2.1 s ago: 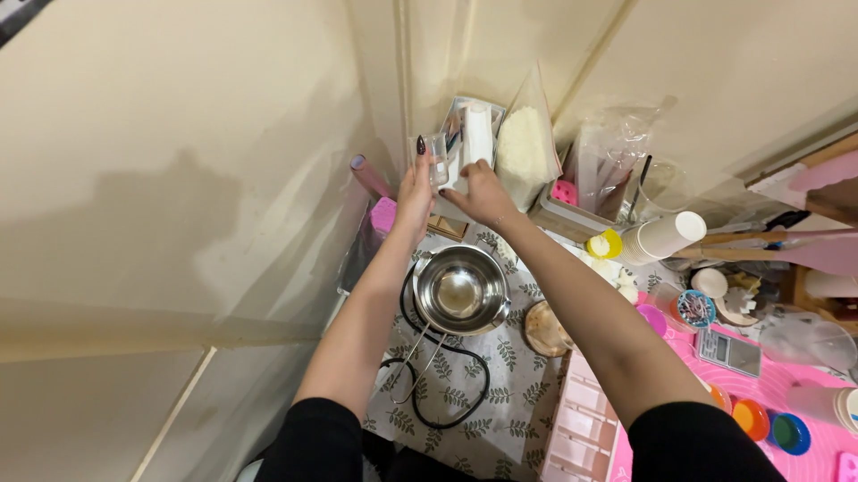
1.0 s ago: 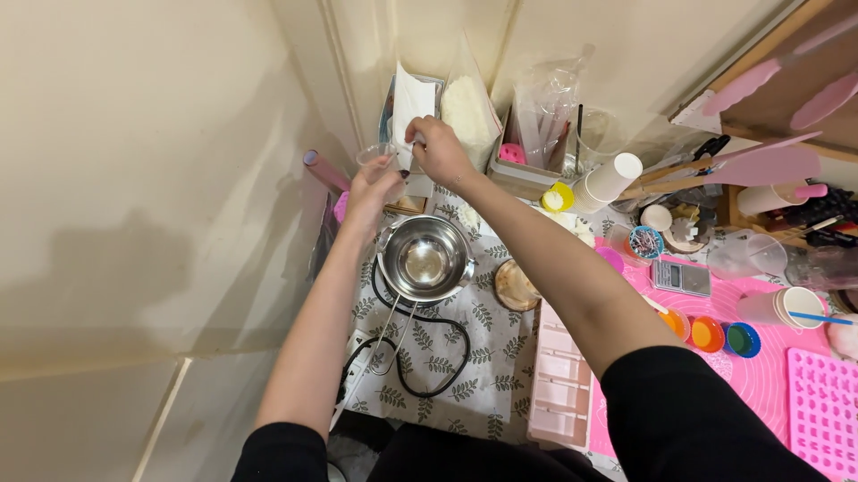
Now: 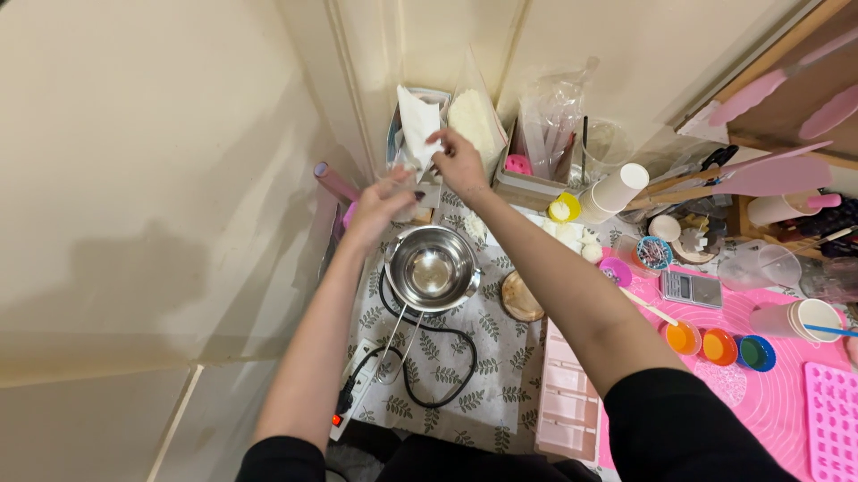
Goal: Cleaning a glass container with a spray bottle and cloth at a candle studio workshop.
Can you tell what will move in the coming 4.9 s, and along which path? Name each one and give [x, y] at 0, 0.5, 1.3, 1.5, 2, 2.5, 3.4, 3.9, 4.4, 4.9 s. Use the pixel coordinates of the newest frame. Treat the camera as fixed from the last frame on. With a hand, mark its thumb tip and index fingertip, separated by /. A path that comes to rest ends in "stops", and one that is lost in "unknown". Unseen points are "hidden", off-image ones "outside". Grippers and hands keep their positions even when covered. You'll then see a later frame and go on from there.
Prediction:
small clear glass cup: [401, 189] [401, 184] [394, 183] [391, 181] [373, 175] [380, 172] [381, 170] [394, 168] [459, 204] [655, 351]
white paper tissue: [420, 125] [421, 128] [419, 135] [418, 135] [414, 141] [420, 140] [416, 132] [451, 32] [542, 141] [674, 377]
left hand: [412, 196]/[415, 188] [411, 188]/[417, 177] [401, 181]/[413, 169] [398, 179]/[411, 170] [380, 168]/[392, 170] [389, 171]/[397, 173] [392, 171]/[394, 158] [404, 160]/[412, 166] [462, 177]/[474, 188] [672, 324]/[602, 372]
right hand: [436, 156]/[429, 143] [433, 157]/[431, 147] [430, 173]/[430, 167] [435, 169]/[433, 162] [447, 154]/[443, 152] [447, 154]/[438, 124] [428, 146]/[424, 140] [506, 17]/outside [604, 171]/[615, 151] [661, 446]/[655, 391]

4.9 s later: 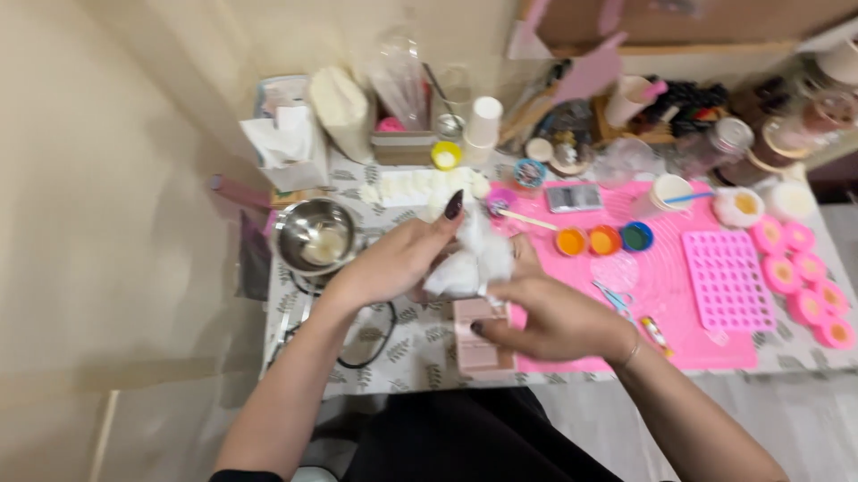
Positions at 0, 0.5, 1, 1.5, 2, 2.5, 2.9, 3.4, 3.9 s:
small clear glass cup: [463, 245] [648, 321] [714, 335] [671, 333] [636, 319] [617, 314] [656, 329] [627, 336] [628, 351]
white paper tissue: [472, 261] [639, 321] [669, 329] [656, 331] [631, 318] [621, 314] [603, 311] [630, 331] [619, 336]
left hand: [456, 215]/[437, 278] [660, 302]/[623, 310] [698, 280]/[693, 302] [643, 286]/[643, 289] [618, 287]/[604, 296] [601, 275]/[590, 292] [630, 321]/[625, 299] [603, 313]/[592, 304] [629, 360]/[593, 327]
right hand: [493, 325]/[474, 280] [632, 394]/[598, 333] [689, 336]/[649, 328] [662, 337]/[623, 321] [622, 366]/[604, 325] [615, 386]/[611, 330] [643, 330]/[601, 316] [650, 366]/[629, 369] [616, 359]/[600, 369]

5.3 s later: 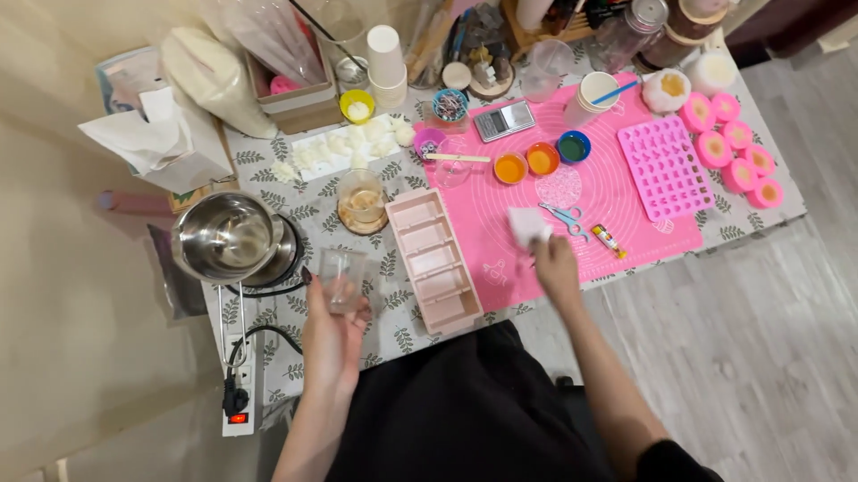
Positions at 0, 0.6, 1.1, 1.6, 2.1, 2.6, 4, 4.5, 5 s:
small clear glass cup: [343, 280] [390, 271] [430, 248] [423, 236] [430, 243] [457, 231] [474, 214] [461, 201] [498, 210]
white paper tissue: [528, 226] [532, 199] [523, 222] [524, 241] [508, 224] [508, 241] hidden [588, 311] [556, 269]
left hand: [308, 280]/[341, 275] [361, 270]/[386, 270] [403, 245]/[424, 245] [398, 232]/[420, 234] [405, 236]/[423, 242] [436, 222]/[453, 226] [457, 213]/[475, 212] [439, 208]/[462, 196] [470, 212]/[501, 188]
right hand: [539, 239]/[537, 244] [525, 242]/[513, 225] [519, 241]/[515, 227] [531, 246]/[528, 239] [508, 250]/[502, 242] [504, 270]/[494, 256] [564, 302]/[550, 257] [578, 293]/[559, 247] [548, 253]/[546, 206]

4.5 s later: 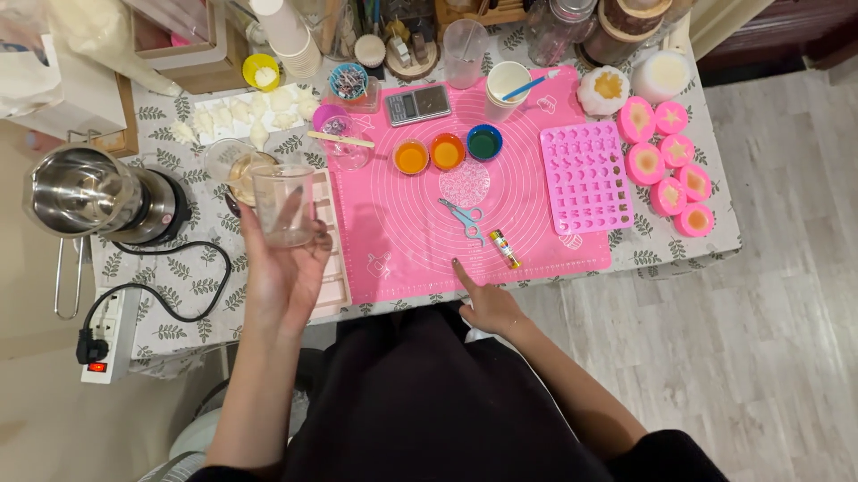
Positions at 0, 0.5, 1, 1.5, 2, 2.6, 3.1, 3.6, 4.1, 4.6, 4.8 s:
small clear glass cup: [284, 204] [312, 219] [326, 220] [334, 223] [353, 234] [369, 243] [394, 261] [362, 275] [390, 277] [380, 286] [390, 291]
white paper tissue: [472, 329] [449, 282] [435, 263] [412, 266] [453, 178] [410, 231] [407, 236] [464, 191] [410, 242] [396, 275] [385, 293]
left hand: [238, 209]/[298, 197] [267, 218]/[326, 195] [280, 221]/[347, 203] [301, 235]/[346, 202] [366, 267]/[358, 203] [388, 261]/[358, 213] [411, 288]/[384, 243] [392, 312]/[363, 242] [412, 302]/[382, 249] [395, 320]/[393, 272] [393, 328]/[398, 282]
right hand: [467, 310]/[457, 259] [445, 264]/[449, 214] [419, 249]/[412, 215] [400, 235]/[393, 245] [458, 178]/[448, 150] [413, 237]/[422, 211] [417, 235]/[414, 219] [482, 183]/[462, 161] [422, 267]/[396, 208] [445, 318]/[392, 282] [428, 325]/[394, 306]

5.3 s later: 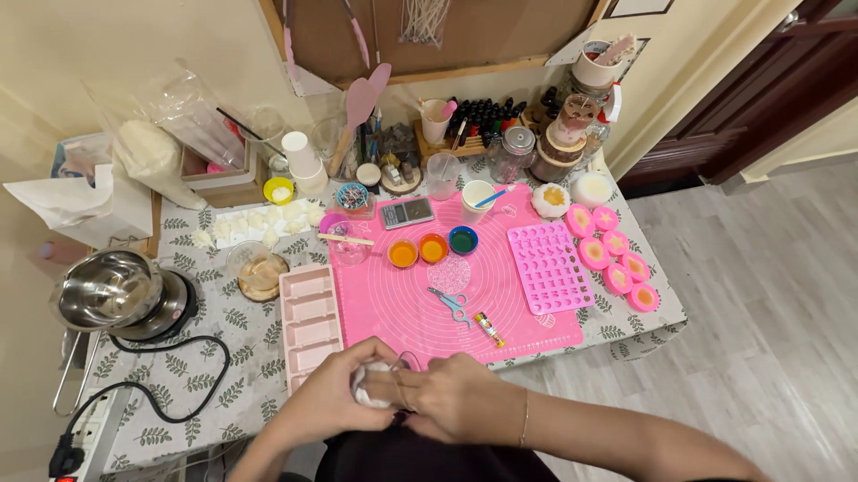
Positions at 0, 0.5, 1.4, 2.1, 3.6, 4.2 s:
small clear glass cup: [383, 382] [373, 370] [243, 393] [216, 335] [229, 243] [221, 237]
white paper tissue: [374, 384] [383, 368] [330, 391] [413, 349] hidden hidden
left hand: [390, 415]/[393, 370] [398, 381]/[396, 333] [347, 409]/[345, 366] [288, 345]/[308, 328] [272, 326]/[273, 316] [280, 282]/[235, 256]
right hand: [409, 440]/[372, 387] [409, 435]/[387, 376] [341, 412]/[340, 414] [411, 348]/[399, 344] [310, 272]/[310, 247] [399, 359]/[393, 374]

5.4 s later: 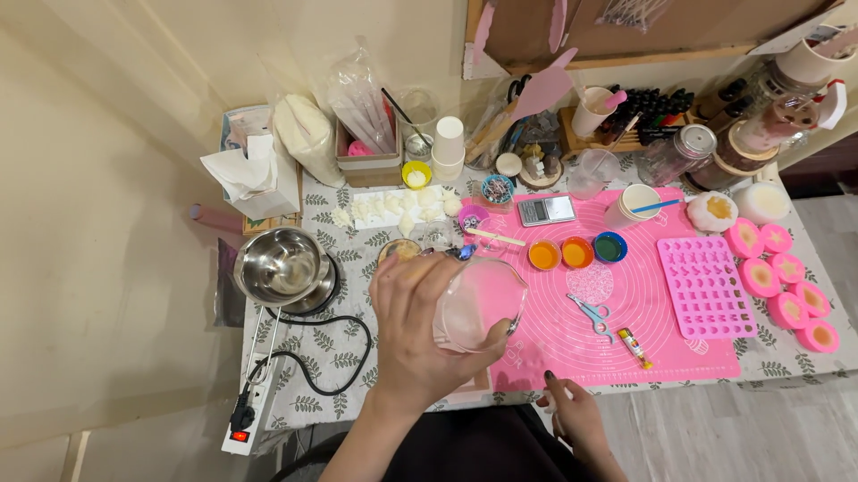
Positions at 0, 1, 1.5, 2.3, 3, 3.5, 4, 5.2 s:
white paper tissue: hidden [552, 420] [552, 429] [528, 393] [496, 346] [470, 308] [474, 288] [486, 286]
large clear beaker: [479, 304] [452, 321] [393, 236] [472, 287] [476, 308] [465, 295] [464, 282] [505, 288]
left hand: [506, 322]/[460, 265] [435, 294]/[457, 269] [412, 251]/[379, 221] [506, 339]/[498, 282] [517, 347]/[505, 296] [494, 321]/[496, 307] [500, 313]/[500, 310] [531, 317]/[543, 335]
right hand: [552, 373]/[545, 392] [550, 390]/[543, 394] [552, 398]/[554, 395] [496, 338]/[487, 330] [519, 348]/[493, 340] [496, 344]/[478, 332] [500, 336]/[494, 296] [561, 322]/[512, 318]

